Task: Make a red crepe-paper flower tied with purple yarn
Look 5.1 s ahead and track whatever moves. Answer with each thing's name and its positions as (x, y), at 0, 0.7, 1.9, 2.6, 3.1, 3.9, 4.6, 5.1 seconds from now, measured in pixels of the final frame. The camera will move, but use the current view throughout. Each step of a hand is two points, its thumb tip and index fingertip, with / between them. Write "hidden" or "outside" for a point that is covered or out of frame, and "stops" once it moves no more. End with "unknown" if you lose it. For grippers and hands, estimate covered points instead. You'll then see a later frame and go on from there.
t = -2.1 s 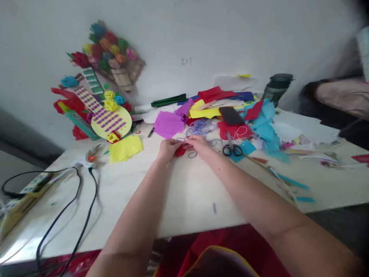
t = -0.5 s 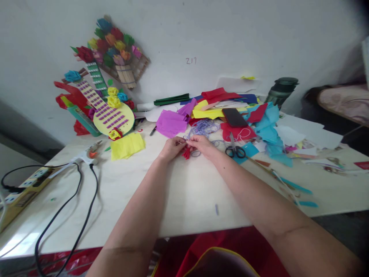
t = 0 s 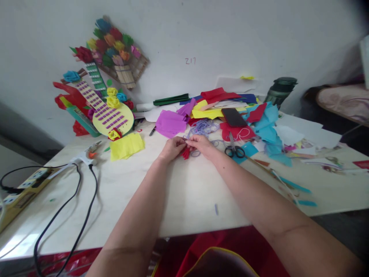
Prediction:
folded red crepe paper: (186, 152) (184, 152) (184, 153) (186, 152) (183, 144) (187, 144) (191, 145) (184, 132)
left hand: (186, 146)/(184, 146) (187, 146)/(184, 148) (187, 150)/(184, 142) (189, 150)/(186, 139) (189, 147)/(174, 127) (177, 133)/(181, 137) (185, 144)/(181, 144) (177, 137)/(178, 137)
right hand: (185, 142)/(188, 144) (186, 144)/(190, 142) (187, 143)/(183, 145) (188, 141)/(185, 142) (186, 140)/(187, 140) (186, 139)/(190, 138) (188, 140)/(189, 134) (191, 140)/(190, 134)

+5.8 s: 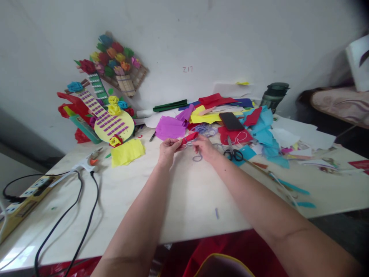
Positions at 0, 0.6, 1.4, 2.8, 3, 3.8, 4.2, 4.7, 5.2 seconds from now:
folded red crepe paper: (188, 139) (190, 141) (193, 140) (179, 137) (180, 138) (185, 141) (185, 144) (183, 144) (173, 140)
left hand: (183, 141)/(178, 142) (187, 144)/(185, 142) (188, 145)/(184, 137) (181, 142)/(179, 142) (181, 143)/(180, 142) (184, 147)/(184, 146) (184, 149)/(184, 147) (183, 148)/(181, 149) (173, 141)/(175, 140)
right hand: (191, 141)/(189, 138) (188, 146)/(188, 146) (191, 143)/(191, 143) (187, 145)/(184, 142) (186, 148)/(184, 147) (199, 133)/(201, 139) (211, 123)/(213, 131) (205, 127)/(203, 128) (187, 140)/(186, 142)

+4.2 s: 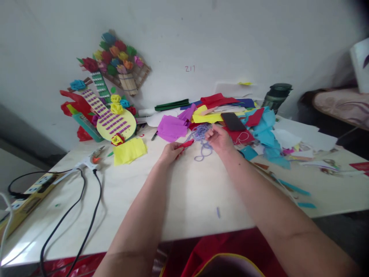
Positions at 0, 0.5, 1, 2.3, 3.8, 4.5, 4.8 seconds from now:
folded red crepe paper: (186, 144) (185, 144) (175, 140) (177, 134) (184, 137) stops
purple yarn strand: (191, 143) (188, 141) (185, 140) (185, 138) (184, 140) stops
left hand: (186, 149)/(185, 147) (185, 147)/(183, 148) (175, 140)/(176, 140) (179, 136)/(176, 137) (185, 139)/(182, 140) (181, 134)/(181, 139) (180, 133)/(182, 139)
right hand: (213, 123)/(215, 132) (207, 128)/(205, 128) (188, 140)/(187, 142) (189, 136)/(190, 139) (181, 137)/(187, 141) stops

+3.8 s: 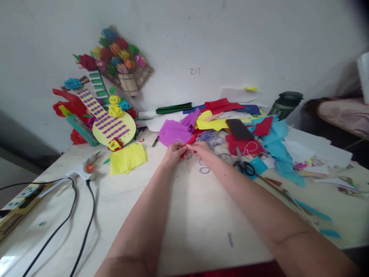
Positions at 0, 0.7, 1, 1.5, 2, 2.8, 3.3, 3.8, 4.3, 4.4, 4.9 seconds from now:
left hand: (190, 147)/(186, 148) (186, 142)/(185, 147) (184, 141)/(186, 147) (187, 143)/(186, 148) (186, 141)/(186, 148) (185, 140)/(185, 149) (186, 140)/(185, 148) (182, 138)/(180, 146) (181, 139)/(180, 145) (181, 139)/(179, 146) (186, 142)/(182, 148)
right hand: (185, 144)/(191, 149) (184, 144)/(189, 149) (184, 145)/(189, 149) (184, 145)/(188, 149) (184, 145)/(188, 150) (183, 144)/(186, 149) (183, 144)/(186, 150) (184, 145)/(186, 150) (184, 145)/(186, 150) (184, 146)/(185, 150) (187, 152)/(189, 153)

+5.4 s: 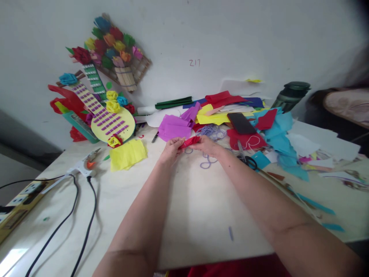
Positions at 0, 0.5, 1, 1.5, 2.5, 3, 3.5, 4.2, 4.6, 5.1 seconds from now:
folded red crepe paper: (190, 142) (198, 152) (199, 151) (200, 152) (193, 150) (187, 147) (186, 140) (181, 133) stops
purple yarn strand: (188, 148) (194, 144) (195, 143) (195, 144) (191, 144) (188, 143) (184, 143) (179, 142) stops
left hand: (187, 138)/(183, 145) (197, 146)/(191, 152) (198, 144)/(191, 149) (198, 146)/(192, 150) (191, 145)/(188, 148) (187, 140)/(185, 145) unknown
right hand: (188, 148)/(188, 146) (192, 150)/(194, 150) (193, 148)/(195, 148) (195, 147)/(199, 147) (193, 148)/(190, 147) (191, 144)/(189, 145) (187, 145)/(189, 147) (183, 144)/(184, 149) (183, 140)/(182, 146) (187, 132)/(193, 141)

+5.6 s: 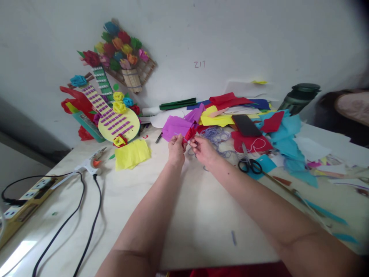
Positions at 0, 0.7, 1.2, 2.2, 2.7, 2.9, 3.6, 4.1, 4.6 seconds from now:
folded red crepe paper: (188, 136) (188, 137) (189, 137) (189, 138) (187, 144) (187, 143) (184, 146) stops
right hand: (192, 137)/(196, 139) (187, 143)/(189, 144) (187, 142)/(189, 146) (188, 143)/(189, 144) (188, 147)/(191, 146) (189, 146)/(191, 146) (185, 149)/(189, 151) stops

